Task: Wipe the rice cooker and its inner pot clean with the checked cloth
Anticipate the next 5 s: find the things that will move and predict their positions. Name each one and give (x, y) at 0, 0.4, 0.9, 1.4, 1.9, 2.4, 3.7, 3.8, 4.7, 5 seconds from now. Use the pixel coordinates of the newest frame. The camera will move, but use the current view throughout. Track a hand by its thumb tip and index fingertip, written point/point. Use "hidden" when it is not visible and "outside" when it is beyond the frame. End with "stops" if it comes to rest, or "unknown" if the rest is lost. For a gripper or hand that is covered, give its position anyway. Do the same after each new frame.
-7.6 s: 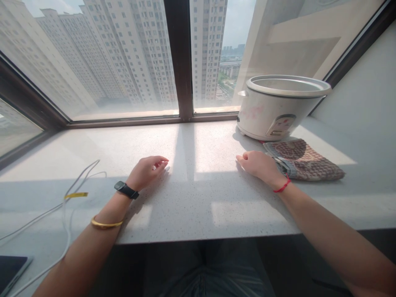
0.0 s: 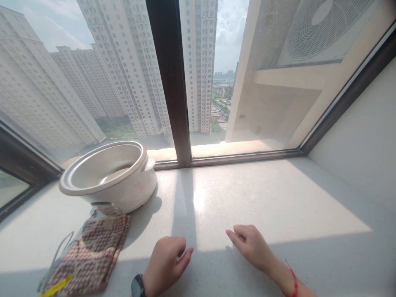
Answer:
left hand: (189, 245)/(180, 258) (190, 245)/(184, 254) (188, 243)/(187, 247) (188, 243)/(189, 247) stops

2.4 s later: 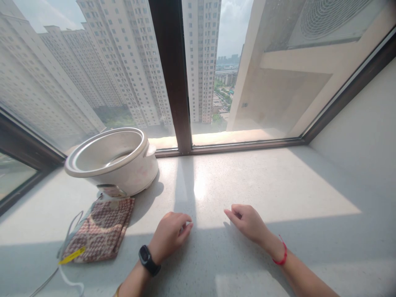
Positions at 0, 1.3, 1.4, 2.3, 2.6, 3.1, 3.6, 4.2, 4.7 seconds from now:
right hand: (226, 210)/(240, 221) (224, 214)/(238, 224) (224, 216)/(237, 225) (223, 216)/(236, 226) (223, 217)/(236, 227) (223, 219)/(234, 229) (223, 218)/(233, 227) (223, 219)/(233, 228) (222, 221)/(231, 230)

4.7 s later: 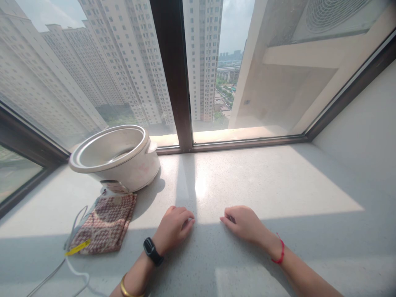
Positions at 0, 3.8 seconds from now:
grey metal inner pot: (110, 150) (203, 141)
checked cloth: (105, 224) (252, 222)
left hand: (191, 220)/(193, 222) (184, 144)/(180, 140)
right hand: (222, 216)/(231, 225) (249, 245)/(236, 219)

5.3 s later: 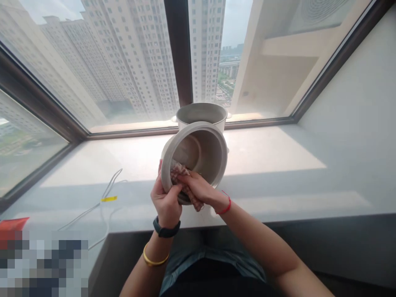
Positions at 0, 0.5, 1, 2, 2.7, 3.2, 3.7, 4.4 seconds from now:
grey metal inner pot: (194, 162) (195, 172) (200, 168) (201, 168) (203, 169) (207, 168) (207, 161) (208, 161)
checked cloth: hidden (203, 181) (198, 183) (205, 181) (202, 184) (209, 175) (216, 166) (212, 154)
left hand: (179, 183)/(172, 169) (174, 178)/(175, 160) (185, 185)/(174, 174) (186, 175)/(176, 161) (194, 186)/(183, 180) (193, 184)/(187, 170) (188, 177)/(181, 161) (189, 179)/(182, 165)

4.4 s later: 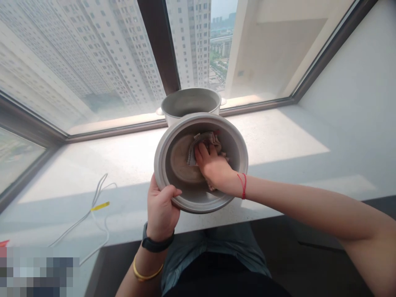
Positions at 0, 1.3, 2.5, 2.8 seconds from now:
grey metal inner pot: (200, 163) (186, 146) (198, 164) (192, 177)
checked cloth: (206, 151) (218, 171) (249, 177) (240, 176)
left hand: (179, 188)/(169, 172) (181, 184)/(161, 172) (187, 205)/(179, 205) (186, 211)/(185, 221)
right hand: (202, 164)/(196, 148) (221, 160)/(231, 152) (242, 167)/(255, 150) (237, 165)/(241, 148)

